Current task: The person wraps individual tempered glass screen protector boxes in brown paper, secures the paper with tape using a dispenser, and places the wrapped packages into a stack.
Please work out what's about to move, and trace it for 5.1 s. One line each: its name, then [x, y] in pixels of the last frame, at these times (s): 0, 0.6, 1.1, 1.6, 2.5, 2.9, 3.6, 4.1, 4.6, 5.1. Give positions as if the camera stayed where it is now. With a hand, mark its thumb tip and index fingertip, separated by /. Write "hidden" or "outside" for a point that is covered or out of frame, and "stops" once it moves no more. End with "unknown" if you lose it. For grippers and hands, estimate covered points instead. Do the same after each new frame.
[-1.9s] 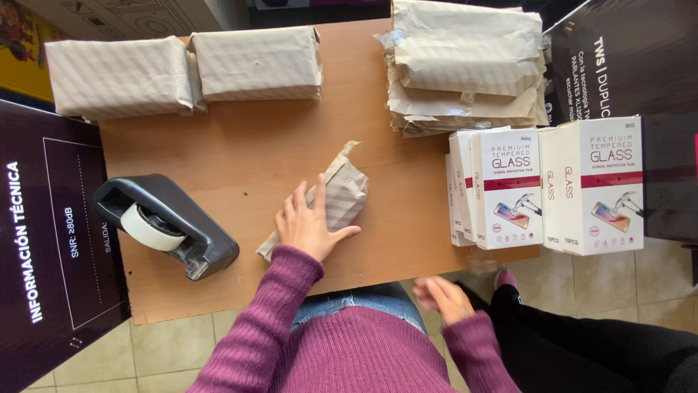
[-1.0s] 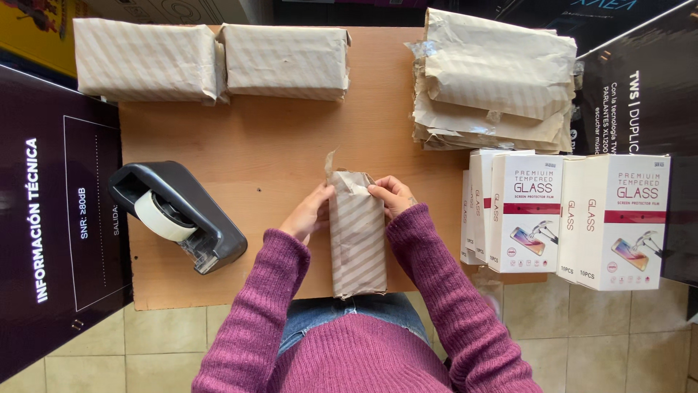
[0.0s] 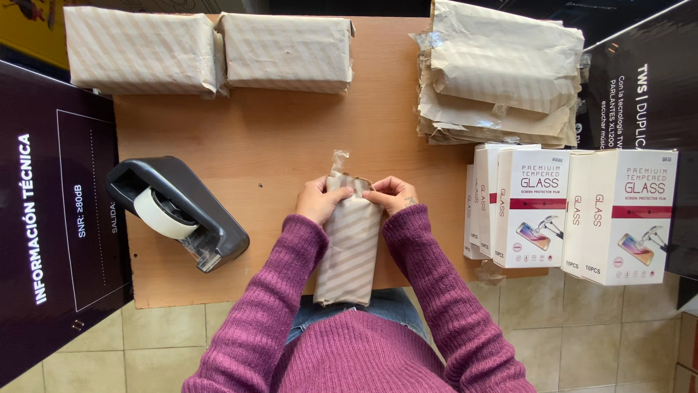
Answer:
package wrapped in striped brown paper: [348, 242] [353, 241] [352, 244] [351, 249] [348, 253] [348, 255] [348, 258] [350, 258] [348, 253] [293, 260]
left hand: [352, 192]/[345, 188] [319, 186]/[336, 176] [341, 197]/[341, 187] [345, 202]/[347, 189] [344, 207]/[348, 196] [350, 224]/[355, 205] [348, 219]/[354, 210] [344, 228]/[351, 215] [339, 261]/[343, 234] [192, 275]/[165, 270]
right hand: [360, 195]/[367, 189] [365, 197]/[369, 190] [365, 199]/[368, 192] [364, 203]/[366, 193] [363, 207]/[361, 195] [360, 209]/[361, 205] [357, 212]/[362, 202] [357, 218]/[358, 209] [354, 217]/[355, 209] [287, 225]/[284, 219]

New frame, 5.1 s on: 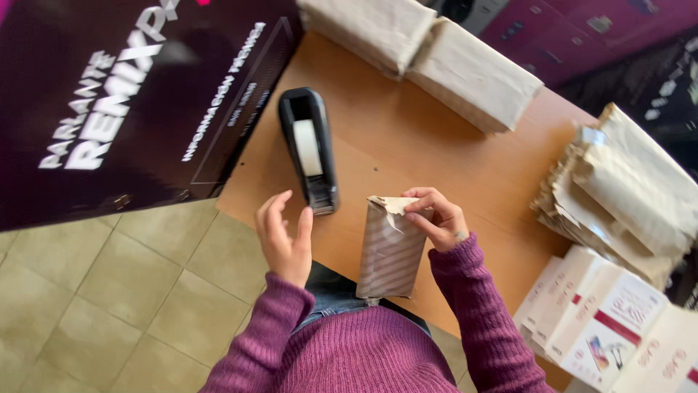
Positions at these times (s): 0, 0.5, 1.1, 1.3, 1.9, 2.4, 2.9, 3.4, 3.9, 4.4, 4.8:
package wrapped in striped brown paper: [390, 248] [371, 238] [378, 238] [380, 240] [385, 249] [393, 252] [417, 253] [434, 256] [450, 267] [445, 282] [451, 296]
left hand: [309, 210]/[290, 194] [320, 200]/[320, 206] [324, 221]/[325, 221] [326, 223]/[327, 221] [333, 225]/[325, 226] [354, 265]/[345, 260] [403, 269]/[403, 258] [432, 291]/[431, 283] [436, 288]/[409, 249] [441, 299]/[401, 257] [462, 327]/[431, 314]
right hand: [403, 216]/[403, 210] [385, 208]/[386, 203] [394, 209]/[396, 204] [398, 210]/[400, 206] [401, 221]/[403, 215] [407, 239]/[410, 234] [430, 261]/[427, 265] [443, 275]/[453, 274] [450, 278]/[487, 297] [467, 298]/[463, 302] [465, 313]/[471, 305]

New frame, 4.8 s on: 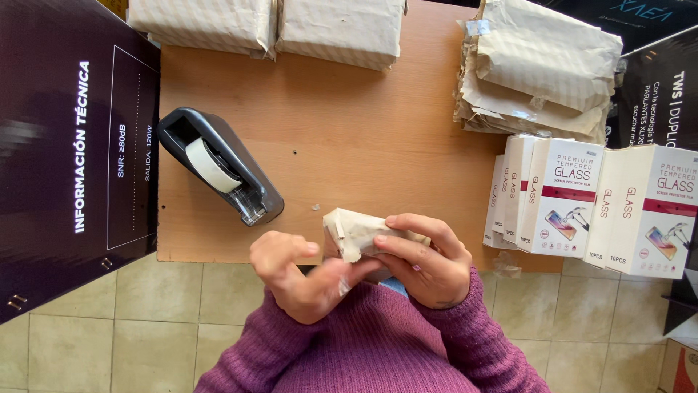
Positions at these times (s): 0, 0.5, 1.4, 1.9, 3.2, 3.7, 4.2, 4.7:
package wrapped in striped brown paper: [362, 240] [367, 268] [372, 260] [369, 261] [361, 244] stops
left hand: [381, 264]/[342, 267] [373, 257]/[379, 240] [370, 287]/[350, 295] [362, 254]/[354, 250] [368, 208]/[360, 191] [354, 210]/[354, 194] [336, 205]/[339, 175] [348, 208]/[355, 182]
right hand: [382, 250]/[381, 241] [385, 252]/[376, 229] [384, 253]/[377, 252] [372, 245]/[376, 238] [359, 210]/[366, 201] [362, 211]/[366, 203] [353, 216]/[360, 209] [358, 218]/[369, 207]

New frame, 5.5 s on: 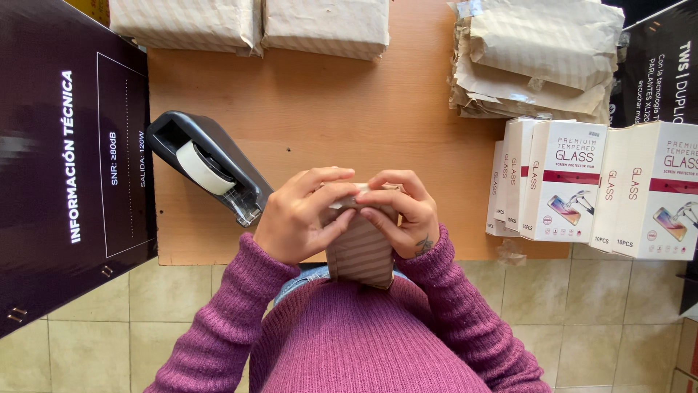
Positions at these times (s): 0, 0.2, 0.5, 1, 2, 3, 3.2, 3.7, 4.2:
package wrapped in striped brown paper: [360, 240] [363, 239] [363, 238] [362, 235] [407, 156] [333, 145] [302, 114] [252, 95] [210, 84]
left hand: [354, 209]/[358, 191] [330, 227]/[365, 187] [343, 206]/[353, 195] [360, 211]/[354, 191] [350, 187]/[354, 169] [271, 133]/[272, 140] [219, 79]/[243, 97] [115, 103]/[125, 130] [162, 120]/[157, 113]
right hand: [363, 208]/[362, 198] [363, 212]/[365, 197] [365, 209]/[370, 199] [366, 207]/[371, 197] [345, 229]/[346, 245] [387, 131]/[388, 110] [359, 99]/[356, 80] [292, 87]/[290, 81] [244, 68]/[264, 70]

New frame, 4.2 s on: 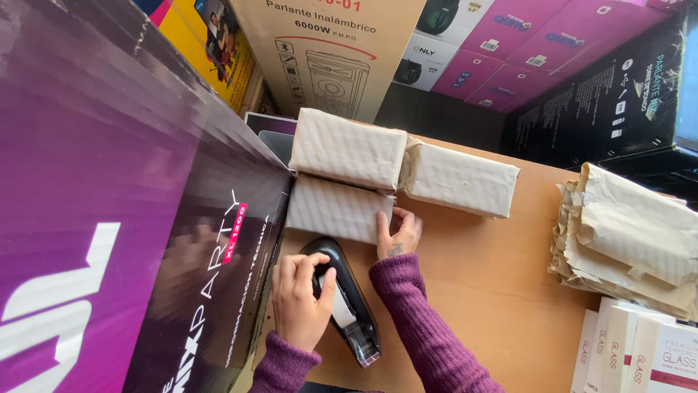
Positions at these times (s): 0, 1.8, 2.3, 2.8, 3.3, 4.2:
striped brown paper sheet: [641, 224] [642, 231] [624, 238] outside [515, 341] [495, 342]
left hand: [329, 270]/[325, 262] outside/[689, 226] [679, 230]/[680, 205] outside [513, 336]/[500, 316] outside/[493, 377]
right hand: [381, 213]/[393, 212] outside unknown

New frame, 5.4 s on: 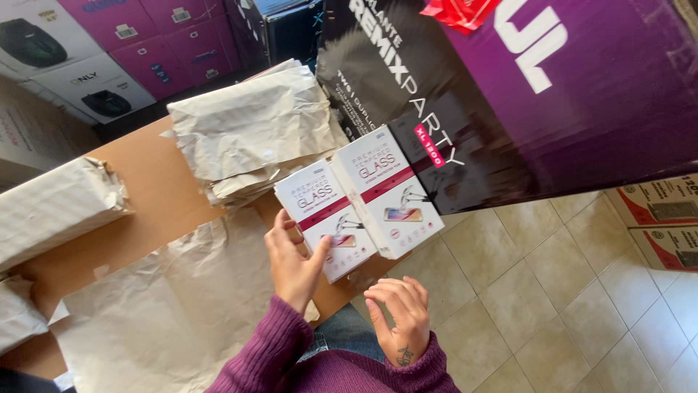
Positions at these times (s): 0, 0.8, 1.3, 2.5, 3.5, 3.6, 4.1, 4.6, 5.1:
striped brown paper sheet: [174, 311] [174, 311] [174, 311] [192, 310] [179, 325] [155, 340] [185, 322] [171, 331] [174, 337]
white tempered glass box: [326, 219] [210, 318] [159, 340] [170, 328] [165, 328] [165, 328] [170, 323] hidden hidden
left hand: [328, 237]/[282, 211] [180, 348]/[167, 319] [91, 381]/[45, 361] [150, 358]/[148, 332] [190, 352]/[170, 332] [195, 352]/[164, 336] [160, 356]/[160, 337] [146, 352]/[139, 335] [152, 350]/[148, 328]
right hand: [370, 298]/[366, 298] [256, 315]/[254, 276] [193, 341]/[191, 315] [191, 336]/[197, 321] [196, 362]/[220, 353] outside [206, 314]/[200, 313] [187, 326]/[201, 302] [177, 346]/[182, 303]

